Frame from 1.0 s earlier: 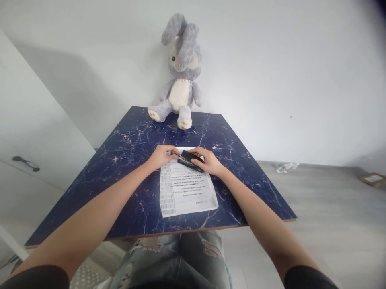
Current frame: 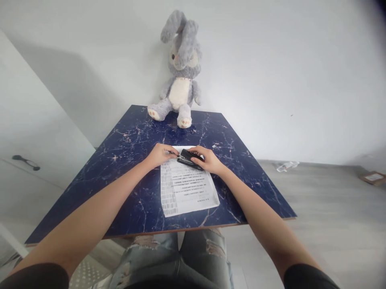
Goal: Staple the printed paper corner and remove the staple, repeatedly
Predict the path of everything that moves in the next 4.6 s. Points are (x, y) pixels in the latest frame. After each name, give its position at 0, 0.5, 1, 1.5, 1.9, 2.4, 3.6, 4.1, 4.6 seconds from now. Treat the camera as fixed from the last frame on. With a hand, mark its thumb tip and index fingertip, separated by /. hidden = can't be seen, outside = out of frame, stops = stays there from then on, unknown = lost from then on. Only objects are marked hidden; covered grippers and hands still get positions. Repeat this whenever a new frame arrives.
black stapler: (191, 159) (191, 159) (192, 158) (191, 158) (191, 159) (191, 158) (214, 170) (169, 166) (155, 169)
printed paper sheets: (189, 181) (189, 181) (189, 181) (189, 181) (189, 181) (190, 180) (219, 184) (174, 181) (159, 186)
left hand: (179, 157)/(179, 156) (177, 153)/(177, 153) (170, 140)/(172, 142) (179, 156)/(179, 154) (179, 158)/(179, 156) (172, 158)/(174, 154) (160, 133)/(162, 139) (96, 123)/(104, 138) (100, 122)/(105, 139)
right hand: (192, 158)/(188, 152) (192, 158)/(188, 152) (192, 158)/(188, 152) (192, 159)/(188, 152) (192, 159)/(188, 152) (192, 161)/(187, 151) (224, 156)/(218, 153) (164, 151)/(166, 140) (157, 152)/(157, 141)

